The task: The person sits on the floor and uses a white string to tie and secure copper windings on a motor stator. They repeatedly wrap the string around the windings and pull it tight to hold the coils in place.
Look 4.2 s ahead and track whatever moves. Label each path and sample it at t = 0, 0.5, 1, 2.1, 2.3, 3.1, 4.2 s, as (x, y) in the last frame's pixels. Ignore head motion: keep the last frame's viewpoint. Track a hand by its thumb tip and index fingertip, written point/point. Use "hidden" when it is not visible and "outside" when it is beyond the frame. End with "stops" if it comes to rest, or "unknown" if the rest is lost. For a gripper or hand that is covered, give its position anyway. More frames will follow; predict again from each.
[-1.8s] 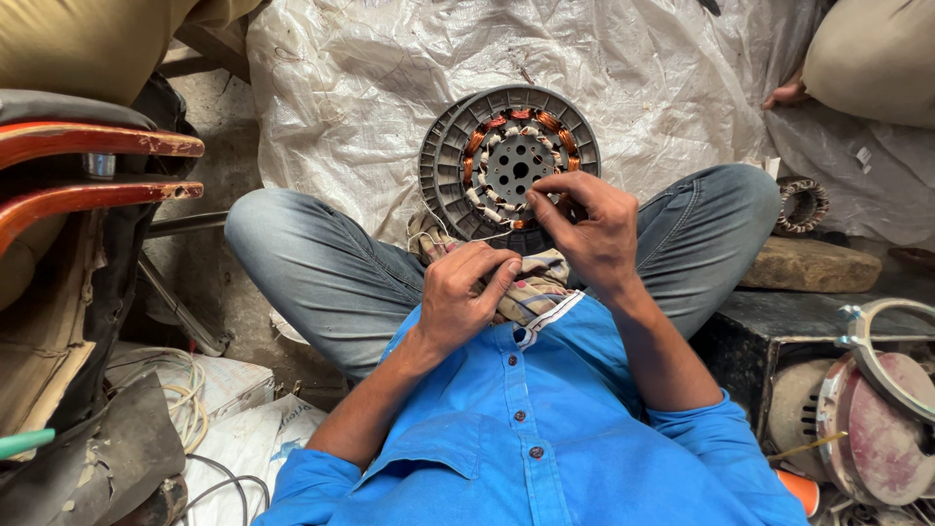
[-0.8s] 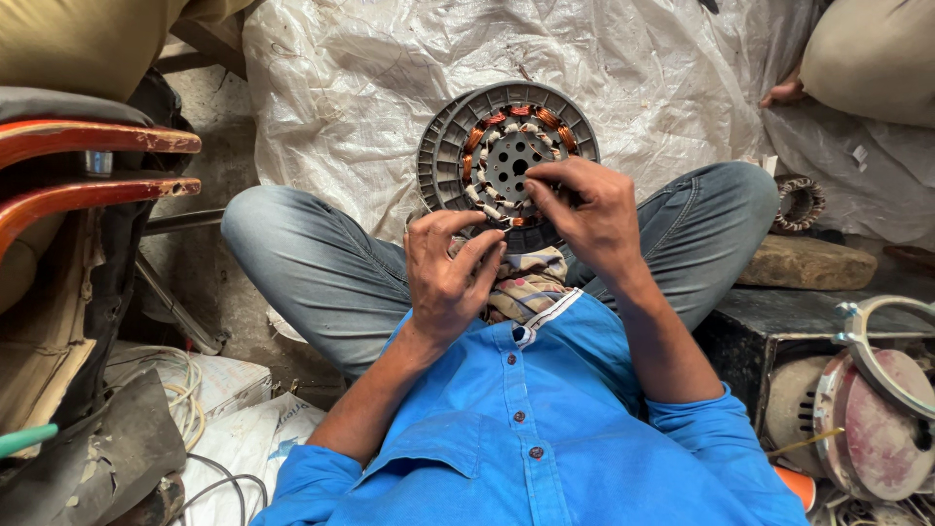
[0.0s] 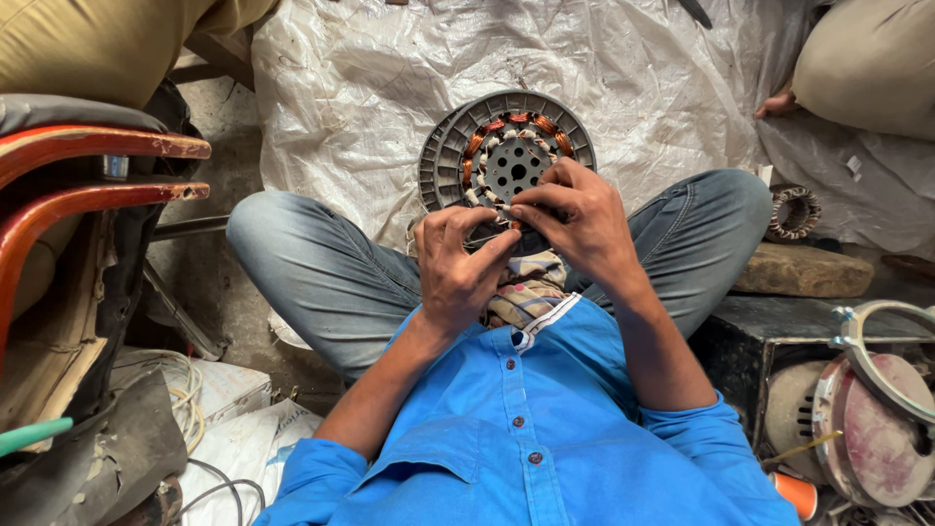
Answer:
white string: (508, 224) (485, 277) (498, 264) (562, 218) (548, 219) (556, 261) (567, 223)
left hand: (507, 252)/(513, 233) (505, 284)/(505, 272) (498, 327)/(508, 322) (484, 268)/(497, 269) (497, 271)/(510, 268) (493, 265)/(503, 262) (491, 255)/(500, 252)
right hand: (516, 214)/(518, 196) (496, 385)/(472, 355) (531, 298)/(519, 281) (777, 163)/(795, 147) (586, 246)/(602, 203) (553, 282)/(554, 269) (632, 220)/(655, 183)

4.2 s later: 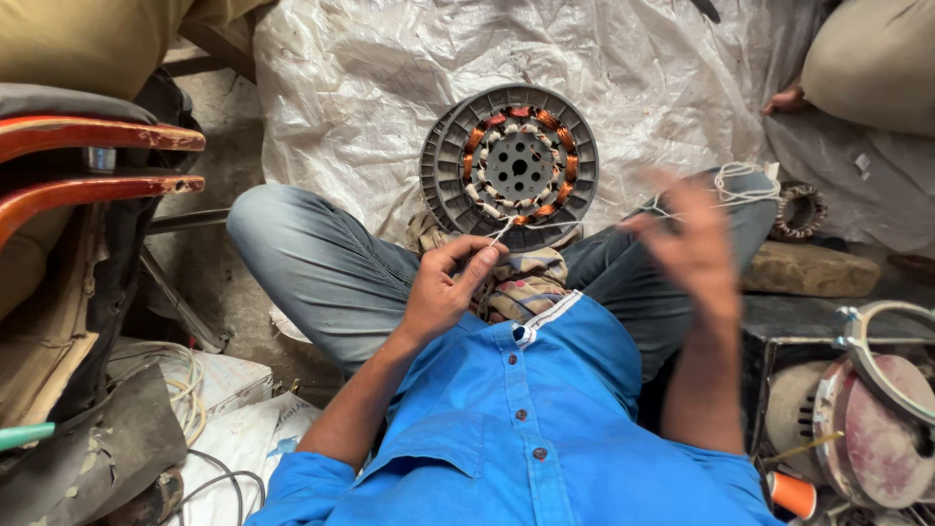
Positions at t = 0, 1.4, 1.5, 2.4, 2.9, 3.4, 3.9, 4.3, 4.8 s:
white string: (570, 224) (627, 266) (633, 261) (675, 214) (694, 214) (689, 216) (720, 205) stops
left hand: (493, 255)/(502, 251) (484, 251)/(494, 241) (494, 246)/(498, 232) (470, 248)/(479, 233) (480, 266)/(493, 248) (494, 259)/(501, 237) (496, 246)/(500, 223) (503, 237)/(510, 214) (499, 206)/(505, 179)
right hand: (636, 221)/(660, 184) (559, 308)/(545, 289) (559, 314)/(538, 297) (837, 215)/(853, 201) (578, 257)/(581, 242) (666, 232)/(678, 227) (515, 248)/(514, 236) (508, 243)/(515, 230) (520, 240)/(525, 220)

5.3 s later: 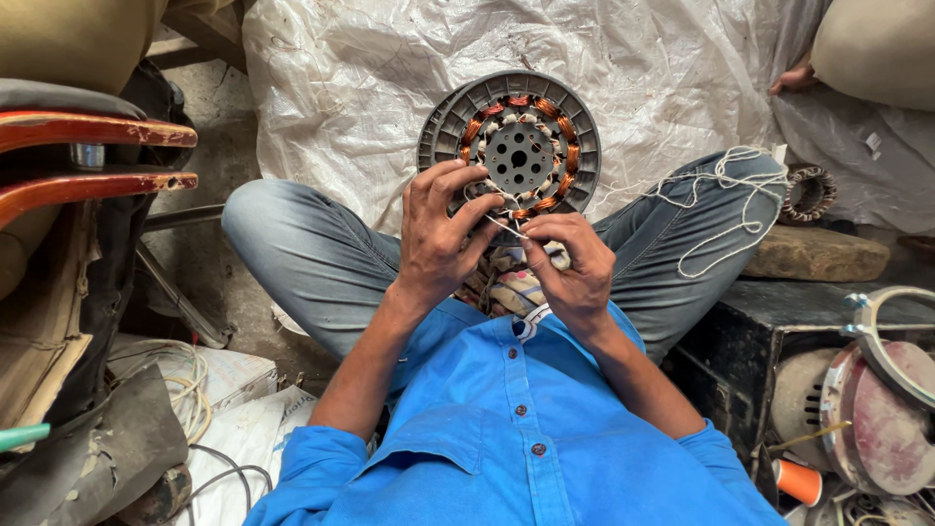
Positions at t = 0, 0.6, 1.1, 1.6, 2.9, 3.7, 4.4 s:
left hand: (499, 226)/(497, 202) (501, 227)/(497, 209) (471, 181)/(463, 144) (500, 232)/(501, 210) (503, 226)/(506, 208) (495, 227)/(508, 208) (503, 224)/(506, 204)
right hand: (523, 241)/(531, 234) (519, 245)/(522, 235) (526, 245)/(533, 239) (522, 253)/(529, 246) (506, 192)/(513, 184) (512, 187)/(519, 181) (530, 225)/(559, 205)

